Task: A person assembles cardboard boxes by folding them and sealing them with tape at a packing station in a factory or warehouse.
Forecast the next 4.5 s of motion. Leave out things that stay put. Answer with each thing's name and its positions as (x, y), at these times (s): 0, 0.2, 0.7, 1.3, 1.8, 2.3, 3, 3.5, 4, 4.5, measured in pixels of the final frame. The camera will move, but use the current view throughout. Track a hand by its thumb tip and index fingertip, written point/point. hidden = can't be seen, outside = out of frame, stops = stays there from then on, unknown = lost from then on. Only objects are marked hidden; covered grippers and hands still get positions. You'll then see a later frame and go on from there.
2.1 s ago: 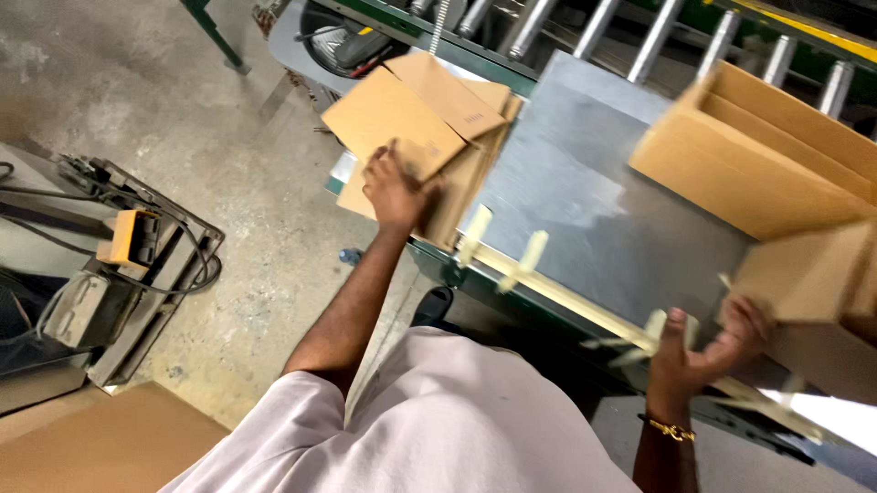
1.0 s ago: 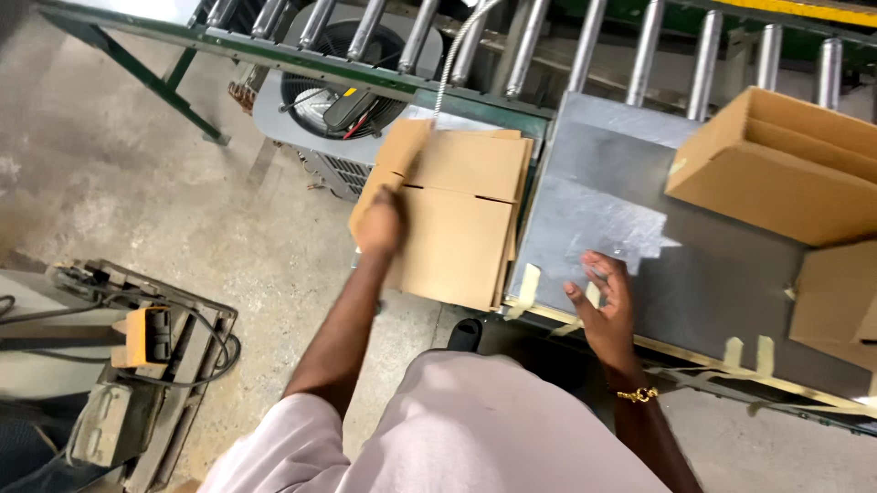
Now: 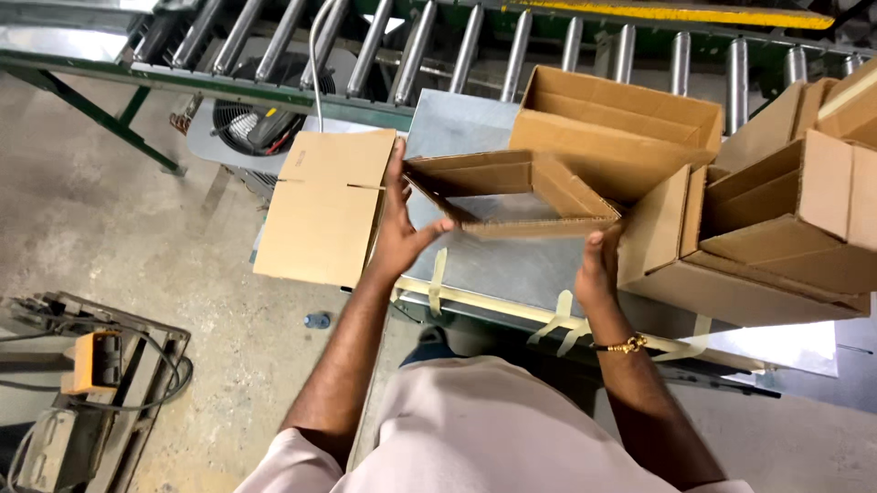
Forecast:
small cardboard box: (513, 194) (521, 180) (542, 185) (541, 174) (546, 175) (547, 178) (549, 180) (543, 188) stops
strip of masking tape: (384, 260) (384, 260) (384, 260) (384, 260) (384, 260) (391, 266) (396, 280) (560, 161) (559, 171) (553, 184)
left hand: (462, 219)/(401, 141) (462, 201)/(427, 127) (499, 164)/(505, 150) (507, 165)/(514, 159) (367, 264)/(366, 266) (375, 276)/(376, 275) (394, 278)/(378, 252) (594, 140)/(603, 103) (597, 169)/(606, 137) (595, 169)/(600, 142)
right hand: (600, 229)/(621, 210) (596, 233)/(592, 200) (585, 204)/(597, 177) (584, 192)/(585, 165) (589, 188)/(589, 163) (590, 190)/(589, 167) (586, 188)/(586, 162) (588, 183)/(592, 157) (633, 163)/(627, 183) (617, 174)/(603, 182)

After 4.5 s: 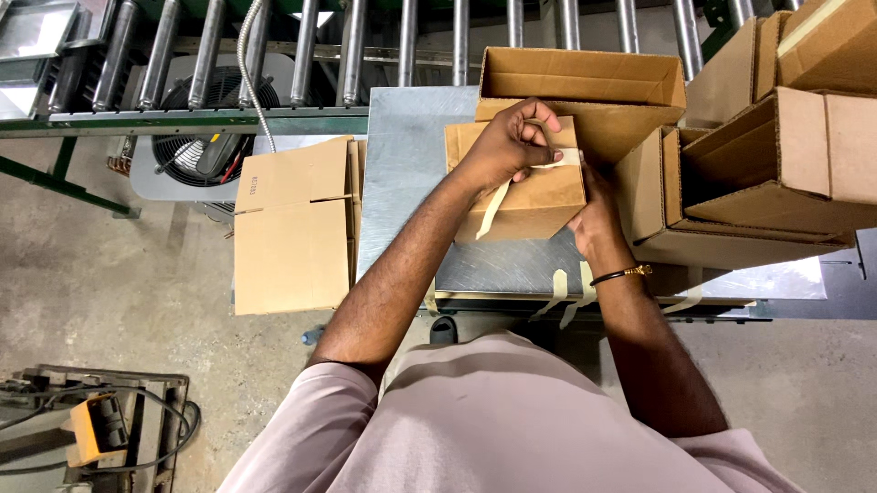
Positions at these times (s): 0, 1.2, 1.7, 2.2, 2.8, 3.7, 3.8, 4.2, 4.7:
small cardboard box: (515, 181) (496, 182) (492, 182) (503, 185) (500, 214) (400, 125) stops
medium cardboard box: (292, 227) (292, 227) (292, 227) (292, 227) (292, 227) (292, 227) (292, 227) (306, 226) (268, 321)
strip of masking tape: (518, 175) (495, 163) (493, 167) (504, 168) (506, 132) hidden hidden hidden hidden
left hand: (558, 157)/(558, 129) (451, 168)/(443, 169) (445, 170)/(433, 181) (448, 173)/(439, 195) (392, 210)/(423, 180) (330, 149)/(348, 147) (312, 181)/(302, 183) (265, 272)/(245, 273) (125, 429)/(92, 417)
right hand: (579, 154)/(566, 163) (509, 193)/(550, 127) (518, 186)/(543, 128) (540, 195)/(569, 141) (566, 190)/(568, 170) (456, 138)/(475, 131) (469, 165)/(492, 152) (455, 229)/(457, 212) (437, 287)/(457, 188)

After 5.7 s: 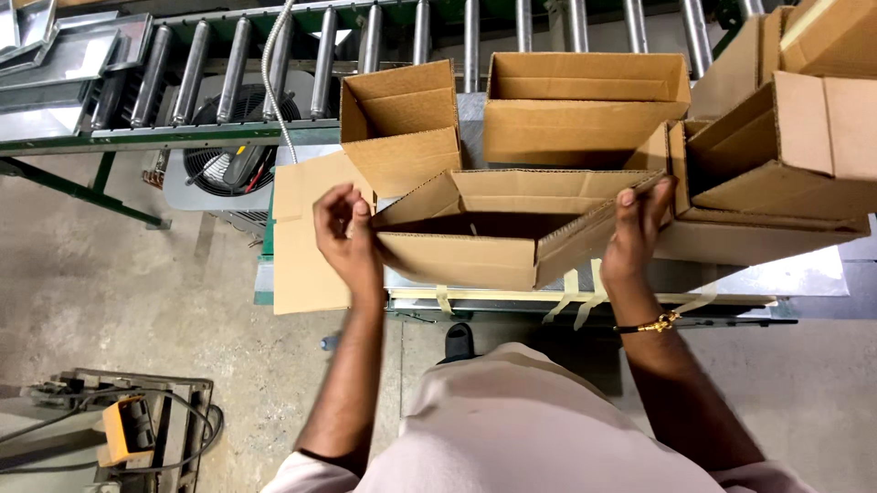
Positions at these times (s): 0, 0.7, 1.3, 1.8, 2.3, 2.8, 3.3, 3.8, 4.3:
strip of masking tape: (596, 290) (596, 290) (596, 290) (596, 290) (624, 304) (611, 238) (488, 212) stops
left hand: (374, 202)/(366, 192) (454, 254)/(440, 229) (463, 239)/(484, 213) (456, 236)/(487, 210) (453, 237)/(485, 208) (458, 240)/(479, 207) (496, 198)/(478, 178) (488, 180)/(479, 179) (477, 183)/(437, 155)
right hand: (631, 193)/(649, 169) (558, 202)/(582, 163) (536, 224)/(530, 194) (614, 315)/(626, 308) (619, 318)/(618, 313) (587, 215)/(570, 175) (512, 222)/(496, 204) (515, 219)/(503, 191) (511, 224)/(498, 189)

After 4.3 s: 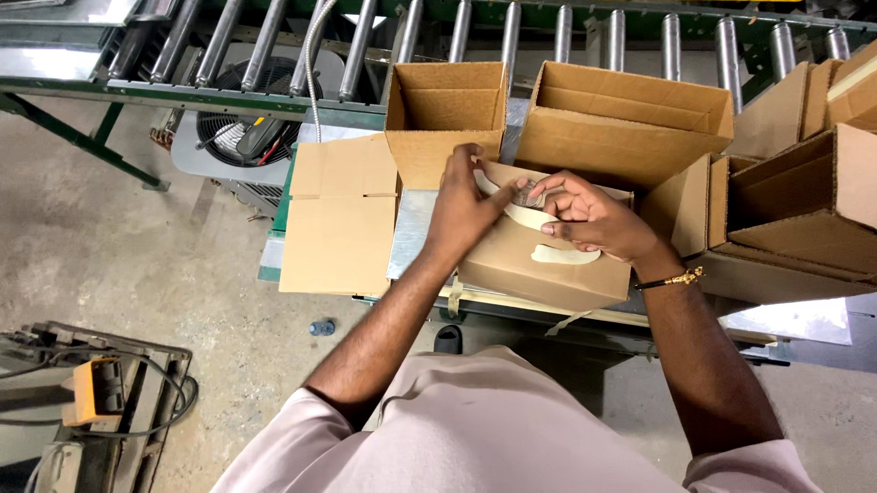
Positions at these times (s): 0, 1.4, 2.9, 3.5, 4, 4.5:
strip of masking tape: (532, 216) (538, 216) (561, 224) (546, 232) (544, 223) (537, 218)
left hand: (518, 185)/(480, 151) (508, 233)/(494, 224) (487, 225)/(482, 224) (484, 226)/(480, 225) (478, 227)/(482, 223) (464, 233)/(444, 197)
right hand: (544, 230)/(535, 194) (549, 219)/(542, 192) (641, 244)/(673, 243) (616, 270)/(632, 266) (608, 270)/(632, 233) (592, 282)/(624, 233)

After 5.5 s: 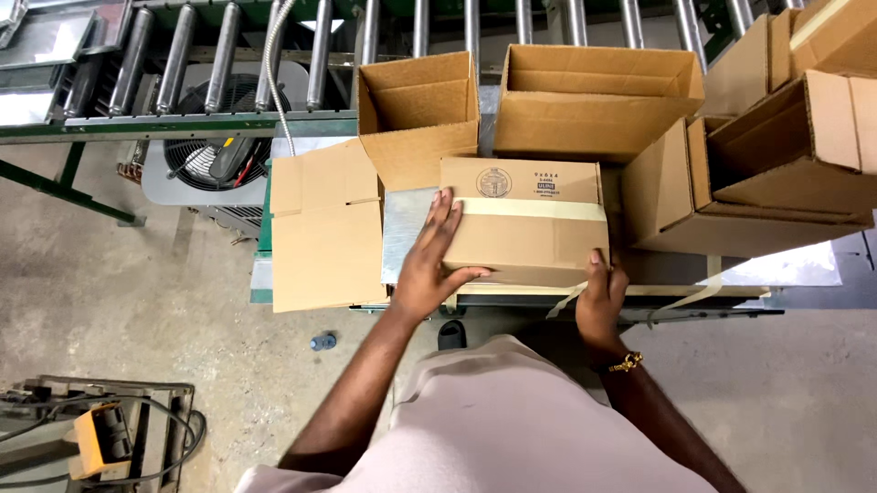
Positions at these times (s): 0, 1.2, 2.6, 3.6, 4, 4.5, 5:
small cardboard box: (418, 116) (418, 116) (542, 142) (548, 201) (548, 201) hidden hidden
medium cardboard box: (523, 222) (546, 209) (538, 255) (550, 211) (548, 220) (531, 261) (544, 260)
long narrow cardboard box: (598, 100) (598, 100) (598, 100) (601, 93) (584, 70) (528, 123) (562, 145)
left hand: (495, 273)/(468, 202) (477, 191)/(464, 204) (467, 239)/(443, 247) (514, 105)/(523, 49) (498, 104)/(511, 80) (384, 169)/(314, 128) (281, 130)/(224, 97)
right hand: (589, 268)/(597, 250) (612, 238)/(631, 215) (598, 265)/(623, 231) (574, 264)/(633, 206) (596, 272)/(649, 207) (562, 276)/(622, 261) (560, 258)/(617, 222)

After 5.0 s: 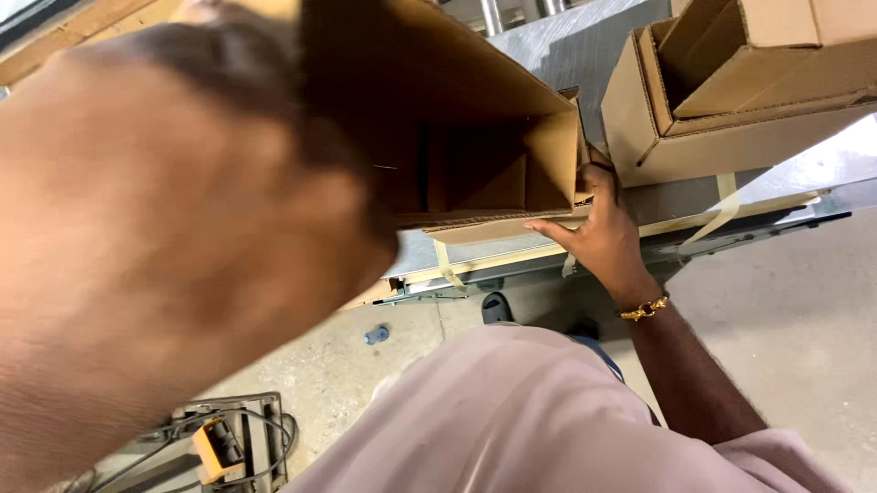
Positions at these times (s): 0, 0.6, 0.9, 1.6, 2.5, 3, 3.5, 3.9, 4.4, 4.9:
medium cardboard box: (514, 226) (561, 181) (515, 209) (549, 225) outside outside stops
long narrow cardboard box: (432, 116) (451, 131) (483, 137) (448, 250) outside outside outside stops
stack of nested cardboard boxes: (733, 82) (733, 82) (733, 82) (733, 82) (733, 82) (733, 82) (733, 82) (733, 82) (763, 70) outside
left hand: (157, 179)/(95, 164) (508, 204)/(486, 190) (517, 244)/(540, 160) (465, 345)/(450, 282) outside outside/(869, 18) outside/(846, 94) (819, 209)/(782, 188) (626, 152)/(593, 122) outside
right hand: (530, 221)/(584, 168) (526, 222)/(567, 177) (538, 235)/(592, 165) (576, 302)/(642, 215) outside outside outside outside (830, 161)/outside outside

